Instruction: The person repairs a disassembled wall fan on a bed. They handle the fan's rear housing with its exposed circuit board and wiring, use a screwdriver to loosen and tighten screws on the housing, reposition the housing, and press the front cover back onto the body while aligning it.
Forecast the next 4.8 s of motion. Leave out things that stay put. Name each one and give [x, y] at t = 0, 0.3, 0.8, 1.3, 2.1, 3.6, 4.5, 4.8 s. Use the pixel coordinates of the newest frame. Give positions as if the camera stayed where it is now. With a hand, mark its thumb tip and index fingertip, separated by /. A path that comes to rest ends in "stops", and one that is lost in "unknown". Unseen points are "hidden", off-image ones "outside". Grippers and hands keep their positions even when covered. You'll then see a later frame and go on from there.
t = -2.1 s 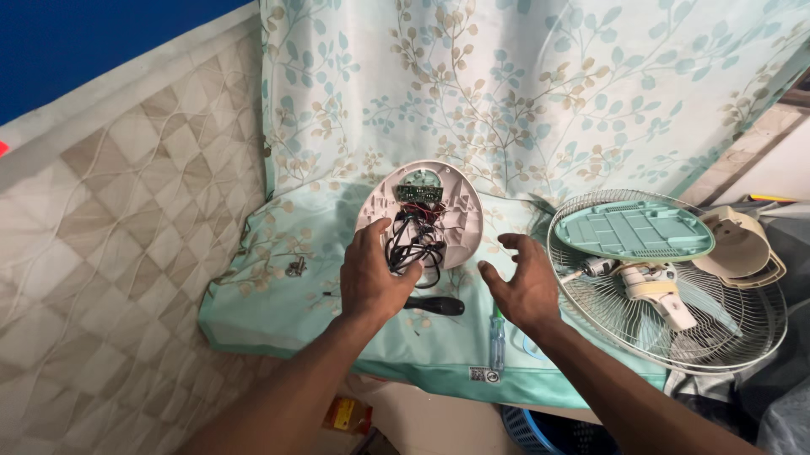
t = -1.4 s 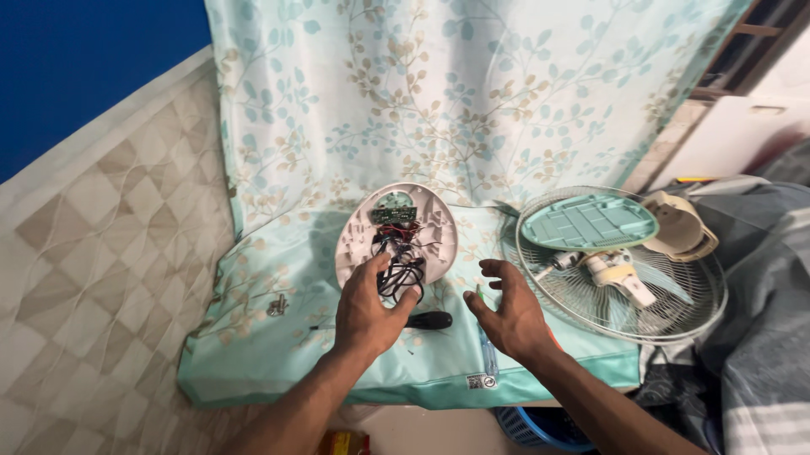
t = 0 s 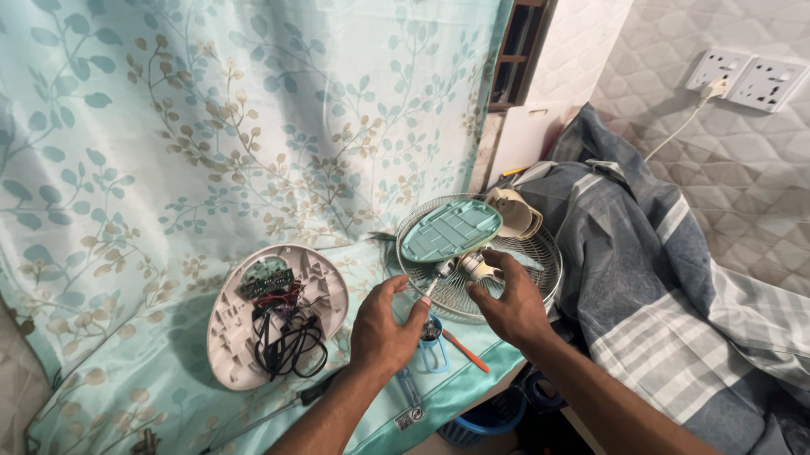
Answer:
left hand: [426, 301]/[403, 277] [413, 329]/[390, 303] [391, 359]/[363, 335] [334, 387]/[290, 364] [356, 379]/[298, 361] [173, 447]/[153, 448] outside outside
right hand: [470, 288]/[488, 255] [458, 310]/[473, 278] [432, 339]/[439, 306] [373, 361]/[374, 323] [376, 338]/[367, 307] [204, 400]/[202, 391] [121, 452]/[123, 441] [118, 451]/[117, 444]

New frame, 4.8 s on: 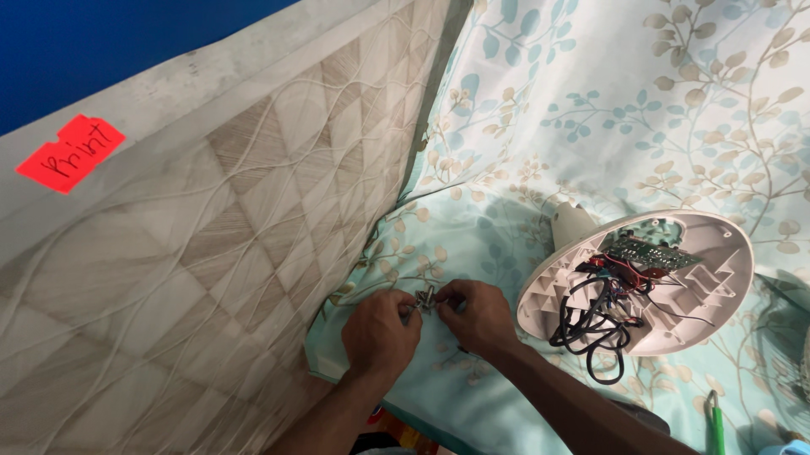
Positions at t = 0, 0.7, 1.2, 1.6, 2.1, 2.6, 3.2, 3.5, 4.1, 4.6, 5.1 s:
green circuit board: [652, 254] [652, 254] [652, 254] [652, 254] [652, 254] [660, 245] [656, 246] [654, 241] stops
small metal screw: [427, 301] [476, 280] [540, 281] [657, 286] [773, 281] outside outside [782, 273] [778, 258] [784, 252] [771, 253]
left hand: [418, 312]/[410, 303] [471, 276]/[468, 272] [540, 274]/[526, 271] [657, 283]/[642, 273] [740, 271]/[724, 177] [746, 259]/[748, 202] [737, 254]/[742, 201] [737, 242]/[738, 200] [739, 237]/[728, 200] [746, 231]/[726, 200] [749, 234]/[726, 202]
right hand: [440, 306]/[440, 298] [481, 283]/[484, 276] [548, 292]/[544, 282] [663, 294]/[648, 295] [786, 290]/[772, 285] outside/[801, 286] outside/[804, 289] [788, 279]/[778, 284] [780, 265]/[771, 265] [790, 256]/[778, 260] [777, 258]/[769, 262]

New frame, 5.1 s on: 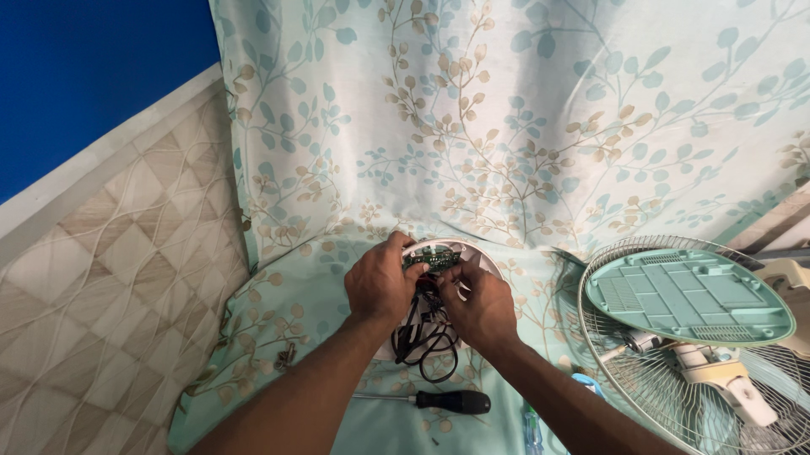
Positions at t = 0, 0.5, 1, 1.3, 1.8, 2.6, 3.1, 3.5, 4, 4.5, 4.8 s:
small metal screw: [439, 276] [437, 272] [441, 268] [436, 262] [434, 259] stops
right hand: [441, 279]/[447, 279] [440, 275]/[447, 276] [443, 270]/[449, 273] [436, 265]/[442, 264] [436, 262]/[442, 261] [434, 261]/[435, 269] [432, 261]/[422, 271] stops

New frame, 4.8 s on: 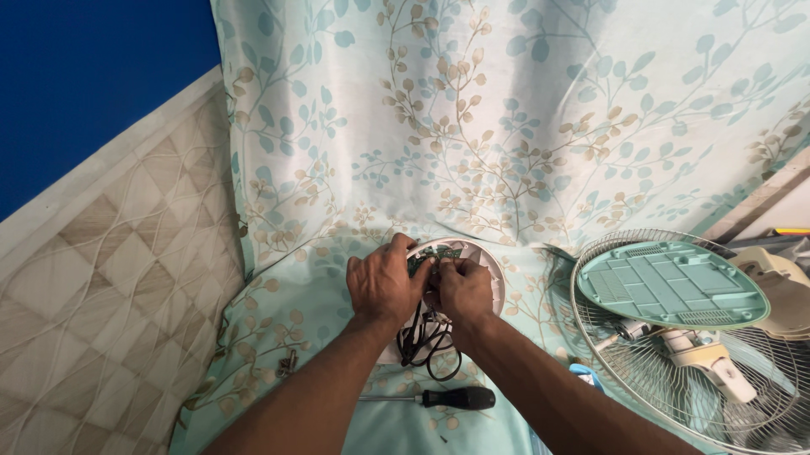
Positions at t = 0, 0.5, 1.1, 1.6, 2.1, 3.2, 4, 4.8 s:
right hand: [444, 256]/[433, 268] [437, 262]/[428, 273] [438, 261]/[439, 272] [439, 255]/[435, 275] [441, 252]/[440, 265] [440, 260]/[433, 267] [439, 258]/[442, 268] [428, 263]/[440, 266]

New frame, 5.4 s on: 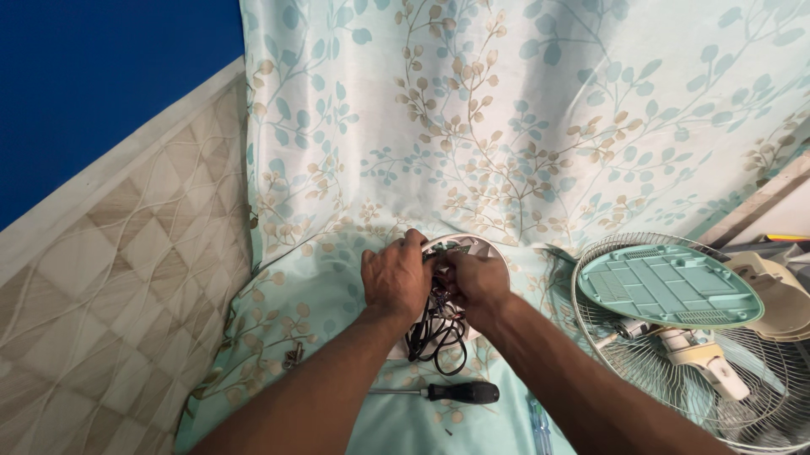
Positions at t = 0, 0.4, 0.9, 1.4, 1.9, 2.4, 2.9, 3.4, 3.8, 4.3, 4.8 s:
black-handled screwdriver: [428, 392] [428, 392] [428, 392] [428, 392] [428, 392] [427, 389] [425, 387] [431, 359] [469, 335] [500, 344] [513, 357]
left hand: [430, 264]/[420, 246] [430, 275]/[416, 246] [428, 284]/[405, 275] [472, 347]/[476, 359] [450, 402]/[464, 409] [424, 418]/[438, 418] [422, 421]/[443, 420] [480, 385]/[473, 383] [528, 366]/[521, 367] [452, 311]/[429, 296] [463, 298]/[466, 250]
right hand: [446, 252]/[439, 264] [451, 263]/[440, 275] [470, 305]/[454, 304] [521, 348]/[516, 358] [517, 396]/[512, 386] [506, 423]/[497, 391] [507, 424]/[494, 400] [547, 417]/[533, 398] [554, 407]/[549, 383] [556, 421]/[559, 413] [551, 440]/[563, 409]

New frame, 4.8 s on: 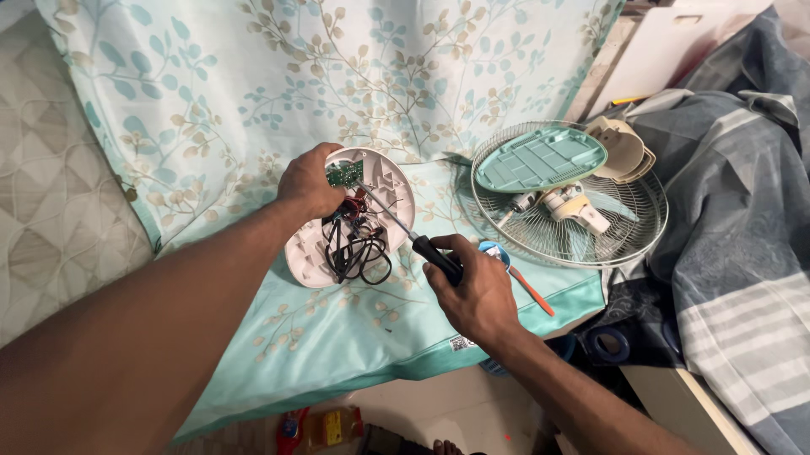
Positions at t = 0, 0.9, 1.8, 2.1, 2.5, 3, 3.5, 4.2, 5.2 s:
black-handled screwdriver: [418, 243] [413, 237] [410, 237] [408, 231] stops
left hand: [347, 191]/[340, 149] [335, 175]/[333, 149] stops
right hand: [429, 269]/[437, 246] [417, 256]/[425, 231] [417, 260]/[423, 234] [418, 258]/[431, 234] [427, 222]/[423, 231] [408, 258]/[424, 239] [422, 232]/[413, 245] [418, 262]/[422, 228] [402, 250]/[424, 218]

